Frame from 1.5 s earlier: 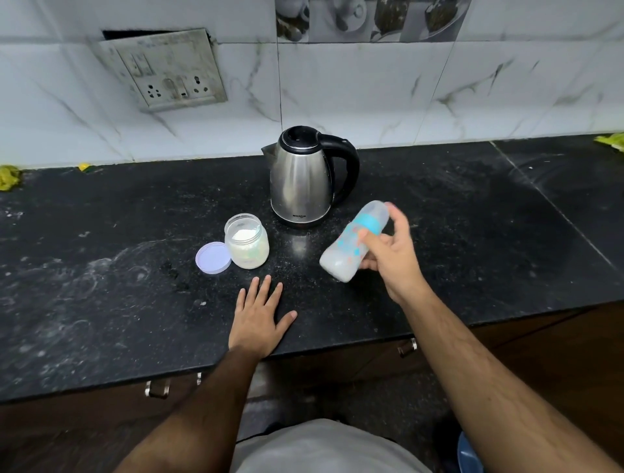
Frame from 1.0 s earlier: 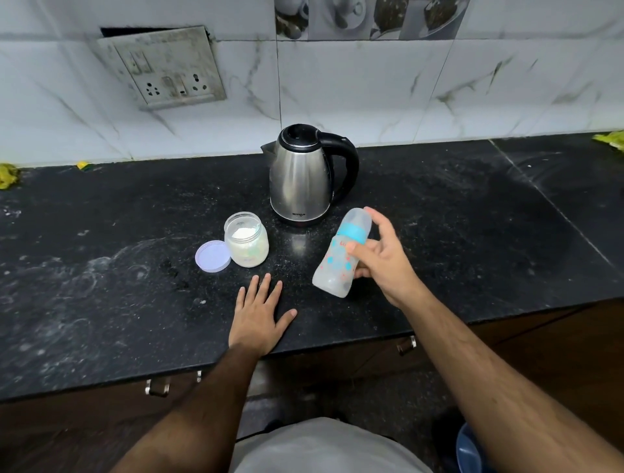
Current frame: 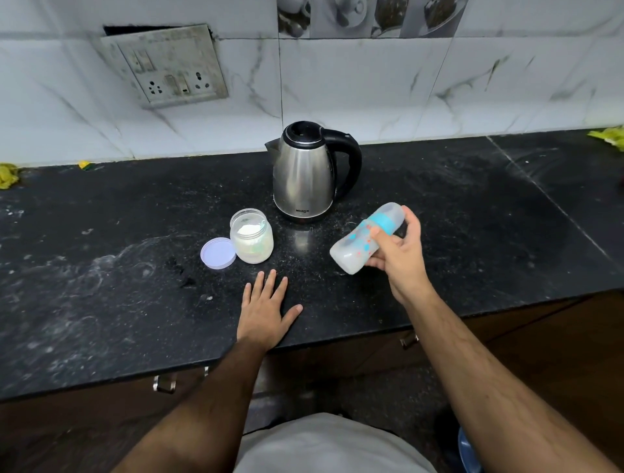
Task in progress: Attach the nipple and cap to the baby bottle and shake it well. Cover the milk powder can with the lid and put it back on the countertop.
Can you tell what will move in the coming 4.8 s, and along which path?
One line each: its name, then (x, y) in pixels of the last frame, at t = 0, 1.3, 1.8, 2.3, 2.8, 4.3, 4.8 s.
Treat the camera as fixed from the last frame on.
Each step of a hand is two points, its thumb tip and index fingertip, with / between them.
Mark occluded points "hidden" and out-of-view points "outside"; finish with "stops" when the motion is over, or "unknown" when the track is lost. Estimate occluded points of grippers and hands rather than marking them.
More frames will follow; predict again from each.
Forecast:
baby bottle with blue collar: (367, 239) (339, 232) (345, 212) stops
left hand: (300, 303)/(284, 275) (330, 247)/(333, 230) (338, 228)/(336, 213) (339, 229)/(338, 212) (334, 228)/(336, 212) (212, 265)/(205, 257) (233, 270)/(217, 230)
right hand: (370, 229)/(395, 209) (341, 230)/(343, 197) (353, 218)/(348, 183) (354, 223)/(346, 201) (354, 221)/(345, 200) (269, 258)/(277, 227) (251, 260)/(260, 221)

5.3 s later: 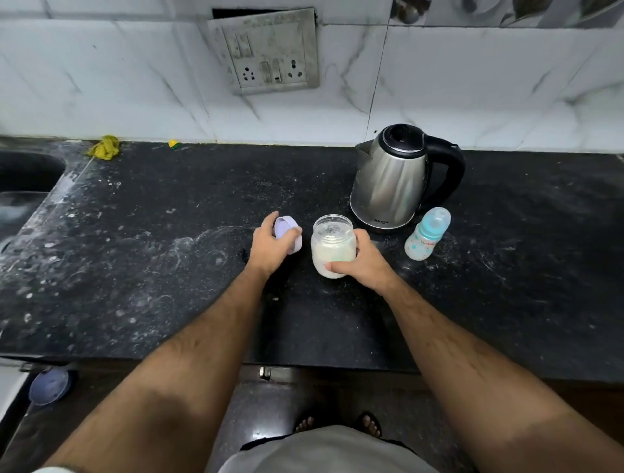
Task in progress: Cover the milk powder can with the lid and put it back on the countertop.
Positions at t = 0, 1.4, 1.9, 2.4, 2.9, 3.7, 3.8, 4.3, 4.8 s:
clear milk powder jar: (333, 248) (350, 239) (352, 240) (348, 241) (353, 238) (356, 239) (355, 239) (354, 247) (349, 251)
round lavender lid: (288, 234) (352, 203) (350, 207) (348, 205) (351, 203) (364, 201) (365, 201) (365, 209) (348, 219)
left hand: (302, 228)/(281, 216) (346, 205)/(332, 193) (352, 209)/(332, 193) (340, 204)/(341, 189) (333, 200)/(328, 189) (373, 198)/(352, 198) (373, 198)/(356, 200) (364, 209)/(365, 199) (321, 203)/(342, 217)
right hand: (326, 267)/(344, 238) (350, 264)/(354, 229) (348, 266)/(357, 226) (351, 266)/(349, 232) (352, 264)/(356, 228) (339, 263)/(347, 228) (335, 262)/(350, 227) (341, 271)/(350, 232) (331, 278)/(349, 239)

